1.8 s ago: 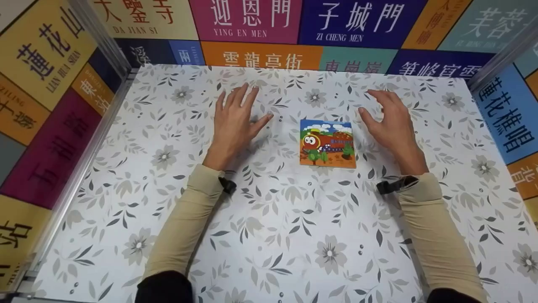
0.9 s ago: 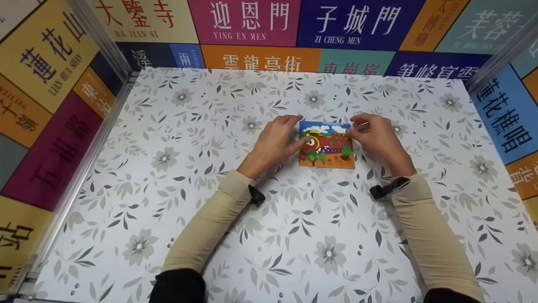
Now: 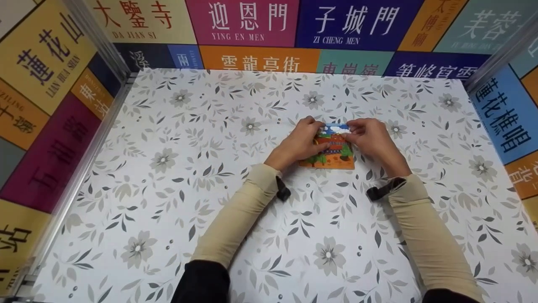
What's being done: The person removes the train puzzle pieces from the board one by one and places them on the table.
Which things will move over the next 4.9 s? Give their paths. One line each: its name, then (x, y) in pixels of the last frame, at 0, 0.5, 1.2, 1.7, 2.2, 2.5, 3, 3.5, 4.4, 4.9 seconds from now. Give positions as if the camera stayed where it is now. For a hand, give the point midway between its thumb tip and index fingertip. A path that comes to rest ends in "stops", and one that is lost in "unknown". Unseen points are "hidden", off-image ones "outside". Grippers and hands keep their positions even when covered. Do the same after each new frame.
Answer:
puzzle corner piece with cloud and red-brown patch: (340, 132) (340, 132) (340, 132) (340, 131) (339, 131) (339, 129) (339, 130) (338, 130) (308, 128) (288, 128)
left hand: (333, 132) (338, 130) (340, 134) (341, 132) (340, 130) (341, 129) (342, 127) (339, 127) (313, 123) (292, 121)

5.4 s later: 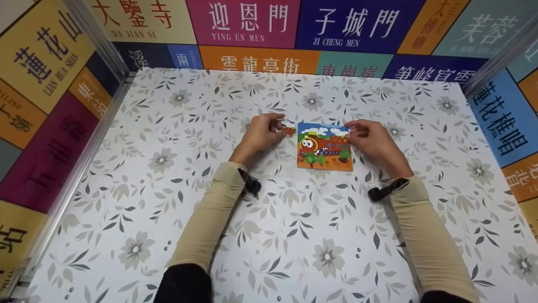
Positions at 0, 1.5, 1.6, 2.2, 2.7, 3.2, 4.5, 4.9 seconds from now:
left hand: (290, 120) (322, 129) (323, 129) (327, 131) (329, 129) stops

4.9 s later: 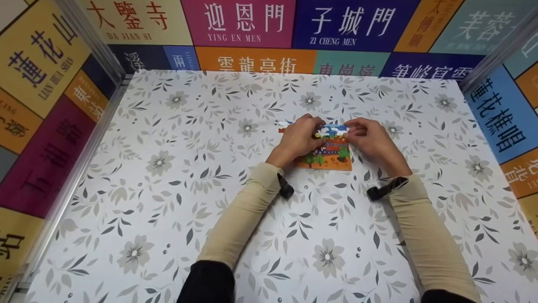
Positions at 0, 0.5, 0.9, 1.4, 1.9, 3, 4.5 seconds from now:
puzzle edge piece with sky and green hill: (327, 131) (318, 124) (303, 121) (279, 119) (266, 124) stops
left hand: (331, 129) (322, 121) (306, 118) (282, 116) (270, 119) (268, 117) (309, 130)

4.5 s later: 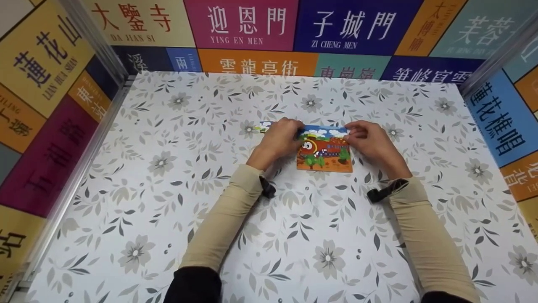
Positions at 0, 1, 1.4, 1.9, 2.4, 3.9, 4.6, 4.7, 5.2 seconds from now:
puzzle corner piece with cloud and train top: (308, 134) (309, 133) (309, 133) (307, 132) (293, 128) (251, 128) stops
left hand: (310, 132) (313, 129) (313, 129) (312, 128) (298, 124) (252, 122) (252, 124) (252, 124) (264, 118)

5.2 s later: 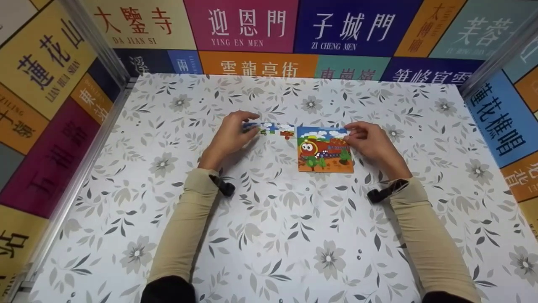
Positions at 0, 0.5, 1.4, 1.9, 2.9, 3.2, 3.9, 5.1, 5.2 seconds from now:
puzzle piece with red train carriage: (340, 151) (340, 151) (340, 151) (340, 151) (340, 151) (340, 151) (339, 149) (334, 145) (330, 144)
left hand: (264, 119) (303, 135) (339, 146) (342, 145) (346, 146) (346, 144) (345, 146) (338, 141) (334, 140)

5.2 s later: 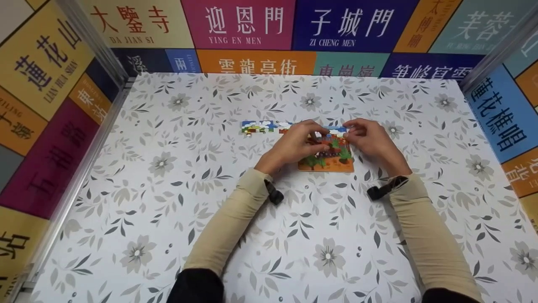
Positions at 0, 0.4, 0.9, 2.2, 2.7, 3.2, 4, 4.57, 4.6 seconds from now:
puzzle piece with red train carriage: (330, 141) (307, 139) (284, 138) (283, 142) (280, 142) stops
left hand: (334, 137) (312, 133) (291, 134) (294, 138) (321, 143) (330, 146) (330, 143) stops

